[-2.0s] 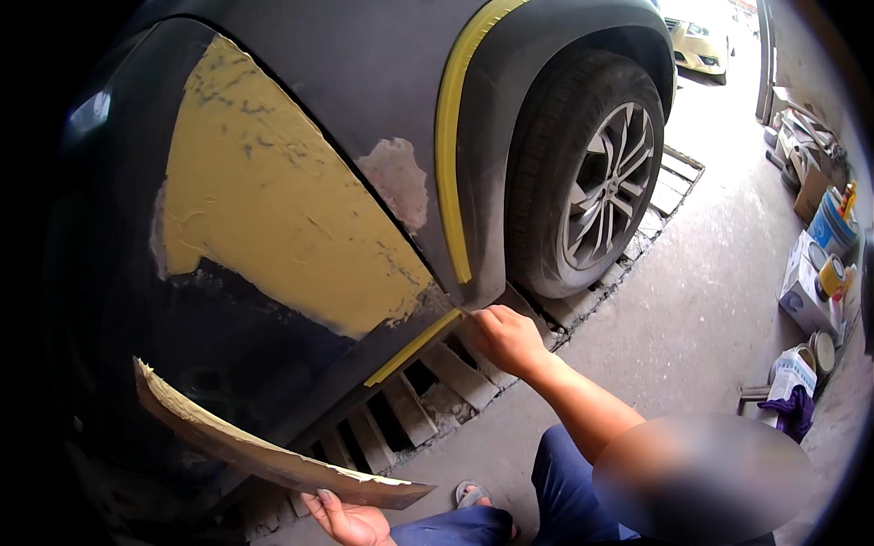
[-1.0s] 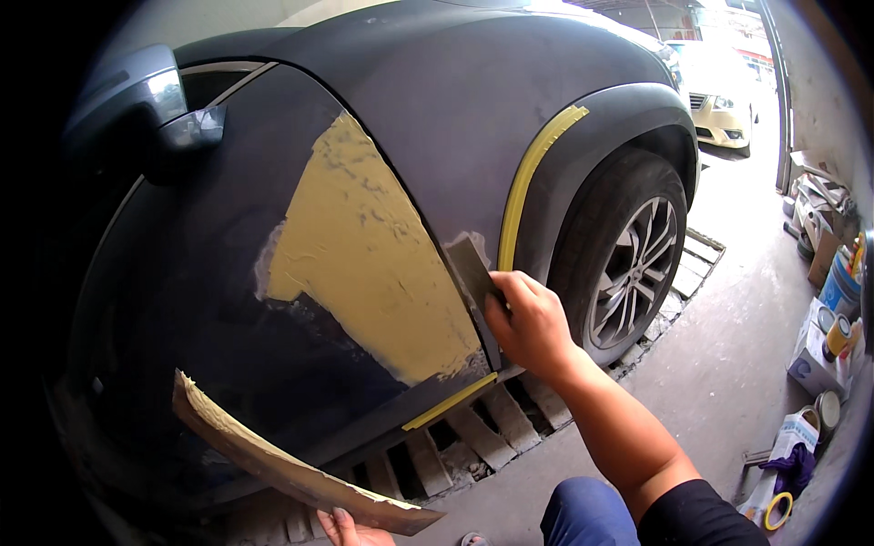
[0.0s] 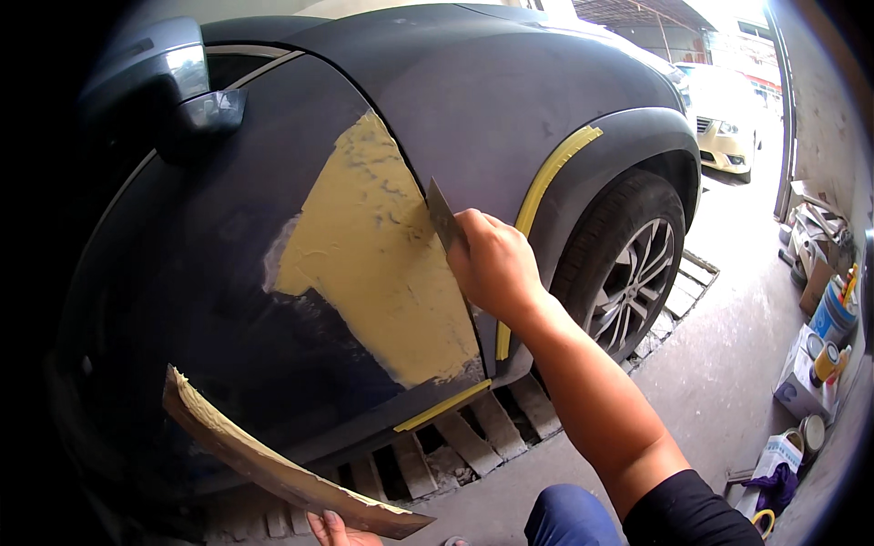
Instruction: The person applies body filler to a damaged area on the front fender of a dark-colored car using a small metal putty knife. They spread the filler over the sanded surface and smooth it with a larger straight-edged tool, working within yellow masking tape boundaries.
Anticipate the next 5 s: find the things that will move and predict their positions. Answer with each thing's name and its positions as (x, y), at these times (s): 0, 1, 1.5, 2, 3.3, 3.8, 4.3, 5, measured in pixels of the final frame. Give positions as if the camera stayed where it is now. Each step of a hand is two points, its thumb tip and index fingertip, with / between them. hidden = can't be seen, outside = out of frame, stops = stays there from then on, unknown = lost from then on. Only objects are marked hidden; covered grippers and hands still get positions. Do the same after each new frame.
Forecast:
long metal spreader with yellow filler: (273, 472) (269, 471) (266, 468) (263, 468) (255, 350) (440, 56) (395, 8) (243, 375)
small metal putty knife: (444, 218) (412, 147) (395, 117) (370, 86) (526, 419) (653, 351) (669, 379) (431, 130)
left hand: (327, 515)/(316, 489) (324, 513)/(313, 488) (321, 511)/(309, 488) (317, 509)/(310, 488) (320, 450)/(306, 411) (437, 124)/(444, 111) (318, 33)/(352, 34) (187, 486)/(209, 472)
right hand: (459, 243)/(466, 235) (431, 174)/(444, 170) (415, 142)/(424, 138) (387, 105)/(400, 101) (551, 422)/(529, 408) (690, 323)/(646, 309) (717, 489)/(670, 388) (463, 144)/(433, 121)

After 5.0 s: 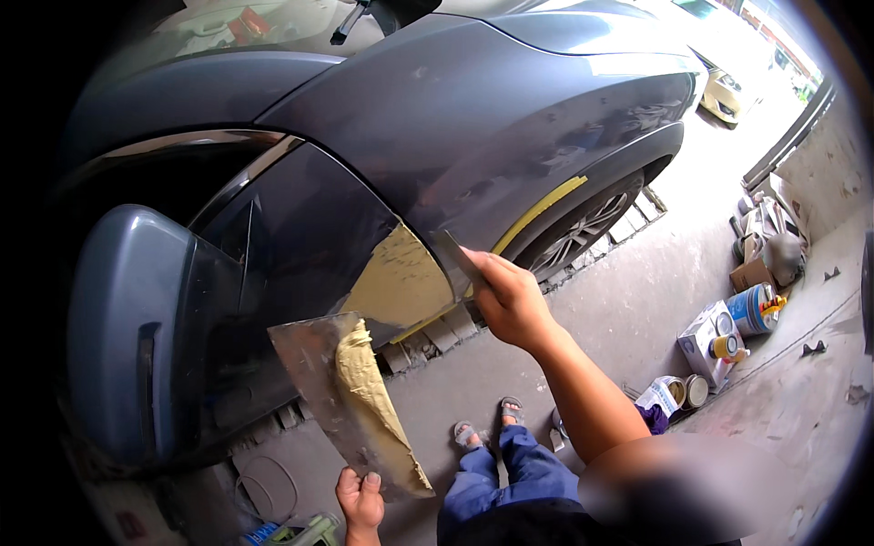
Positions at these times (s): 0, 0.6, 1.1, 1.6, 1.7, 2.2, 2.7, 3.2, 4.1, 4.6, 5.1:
long metal spreader with yellow filler: (356, 405) (343, 407) (340, 380) (303, 359) (312, 355) (314, 392) (339, 406) (340, 407) (327, 396) (339, 405) (338, 397)
small metal putty knife: (457, 259) (420, 237) (501, 391) (489, 410) (487, 440) (482, 305) (437, 219) (437, 243) (448, 389) (435, 240) (450, 337)
left hand: (373, 475)/(371, 462) (373, 477)/(370, 466) (386, 453)/(379, 433) (385, 438)/(373, 411) (393, 436)/(383, 409) (373, 448)/(363, 422) (379, 455)/(376, 451) (382, 455)/(377, 445) (384, 443)/(375, 423) (387, 452)/(380, 438) (380, 445)/(375, 431)
right hand: (481, 283)/(459, 251) (452, 262)/(427, 227) (510, 396)/(493, 368) (508, 428)/(495, 399) (500, 466)/(479, 442) (480, 335)/(491, 305) (432, 257)/(445, 225) (436, 276)/(440, 249) (463, 414)/(455, 395) (434, 272)/(436, 248) (451, 369)/(451, 341)

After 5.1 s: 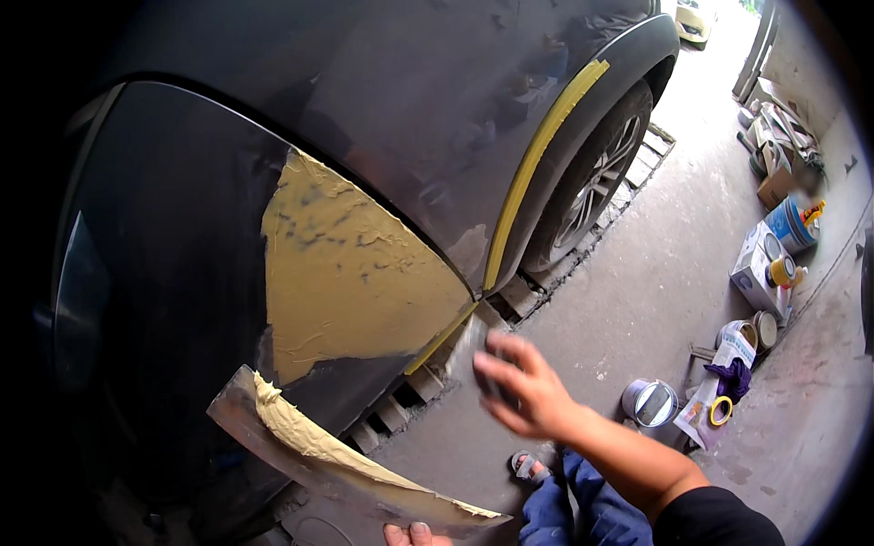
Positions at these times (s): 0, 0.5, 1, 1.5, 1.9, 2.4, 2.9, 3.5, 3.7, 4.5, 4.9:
long metal spreader with yellow filler: (341, 470) (337, 473) (350, 482) (348, 480) (349, 480) (355, 478) (346, 488) (319, 476) (332, 483) (320, 510) (298, 525)
small metal putty knife: (475, 355) (538, 363) (430, 245) (444, 262) (444, 260) (493, 323) (516, 501) (601, 392) (568, 324) (455, 270) (468, 284)
left hand: (414, 522)/(403, 504) (417, 525)/(397, 505) (421, 530)/(407, 511) (424, 530)/(408, 513) (424, 530)/(413, 513) (433, 531)/(419, 509) (418, 531)/(403, 505) (433, 541)/(416, 511) (433, 540)/(412, 511) outside/(386, 524) outside/(388, 532)
right hand: (488, 401)/(478, 361) (548, 392)/(530, 353) (474, 273)/(443, 236) (477, 283)/(452, 250) (480, 288)/(457, 257) (518, 351)/(497, 321) (548, 517)/(515, 499) (613, 400)/(610, 380) (589, 348)/(583, 324) (494, 287)/(477, 266) (504, 297)/(487, 279)

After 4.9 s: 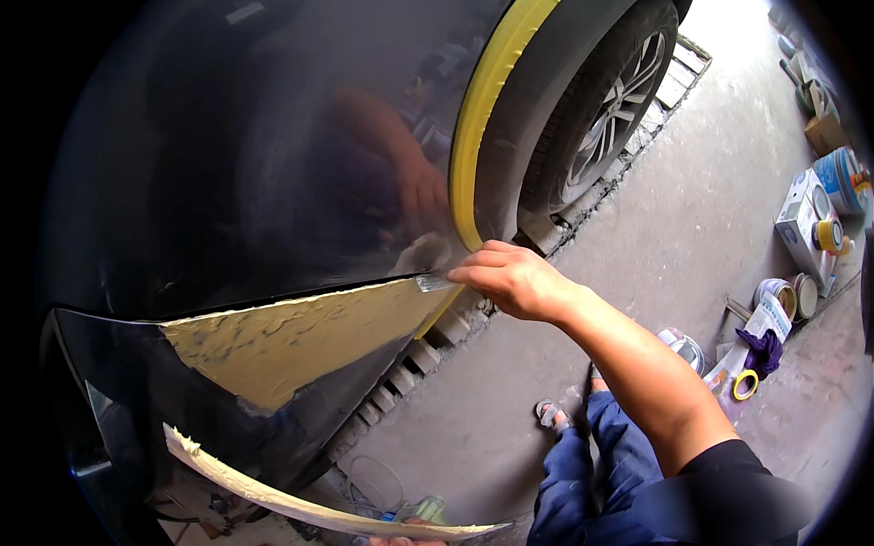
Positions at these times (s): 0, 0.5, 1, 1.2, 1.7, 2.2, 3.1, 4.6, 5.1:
long metal spreader with yellow filler: (307, 512) (294, 515) (300, 472) (303, 466) (301, 483) (479, 459) (476, 490) stops
small metal putty knife: (438, 281) (463, 278) (522, 465) (533, 487) (526, 499) (584, 353) (435, 285) (439, 287) (442, 284)
left hand: (399, 539)/(379, 512) (389, 540)/(373, 511) (408, 524)/(389, 490) (416, 522)/(403, 498) (418, 542)/(408, 528) (442, 511)/(436, 504) (455, 526)/(450, 521) stops
right hand: (484, 289)/(458, 275) (494, 290)/(477, 275) (549, 488)/(526, 469) (560, 515)/(534, 498) (530, 523)/(527, 512) (598, 382)/(583, 357) (462, 297)/(443, 285) (459, 307)/(446, 288) (461, 306)/(450, 287)

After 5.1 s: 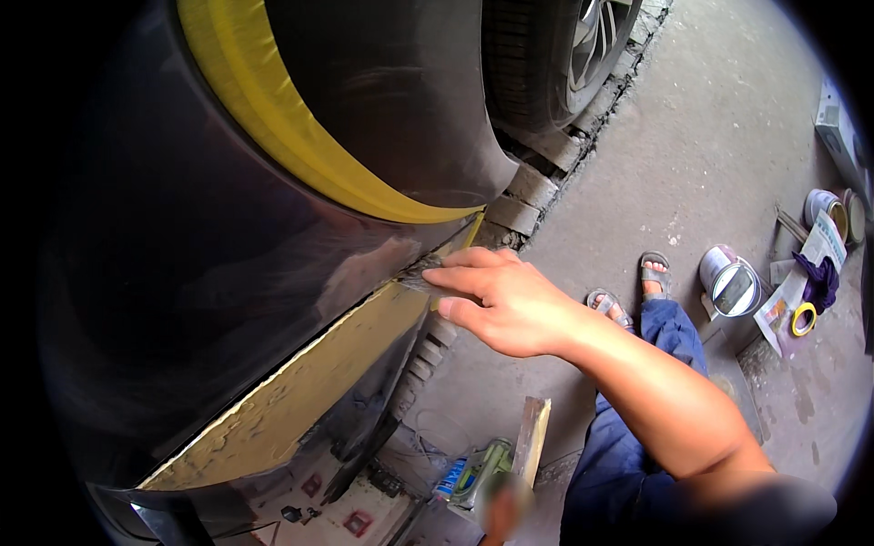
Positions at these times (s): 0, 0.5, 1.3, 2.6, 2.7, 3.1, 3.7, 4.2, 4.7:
small metal putty knife: (423, 278) (437, 273) hidden (438, 273) (448, 268) (452, 261) (418, 302) (394, 312) (413, 305)

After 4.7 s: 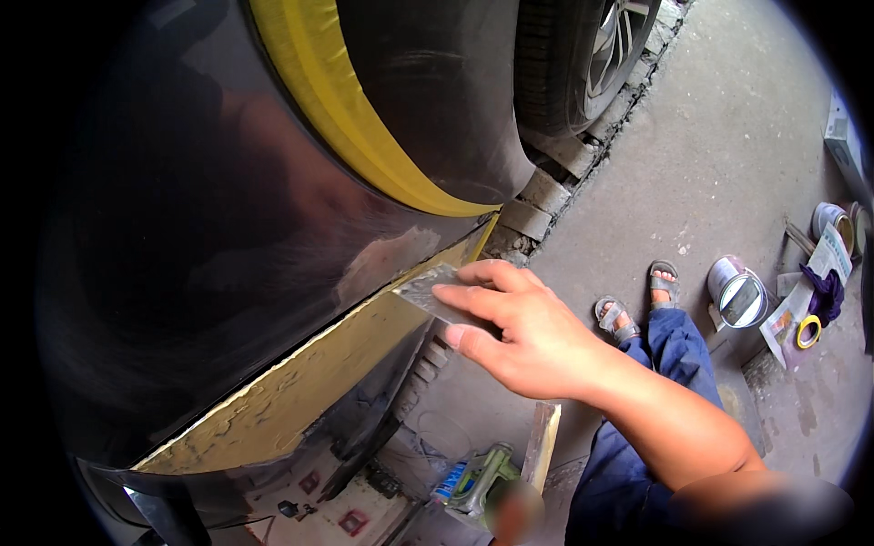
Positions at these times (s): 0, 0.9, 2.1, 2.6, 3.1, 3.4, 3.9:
long metal spreader with yellow filler: (542, 449) (543, 449) (535, 429) (588, 334) (585, 359) (586, 391) (590, 397)
small metal putty knife: (433, 295) (443, 284) (552, 294) (613, 403) (680, 307) (498, 295) (432, 283)
left hand: (522, 499)/(519, 494) (522, 498)/(520, 493) (519, 475)/(512, 467) (573, 368)/(578, 359) (567, 385)/(570, 377) (568, 406)/(560, 396) (572, 415)/(564, 405)
right hand: (461, 336)/(445, 292) (450, 324)/(451, 279) (561, 322)/(559, 295) (603, 438)/(610, 402) (682, 333)/(679, 310) (557, 289)/(518, 283) (493, 276)/(450, 269)

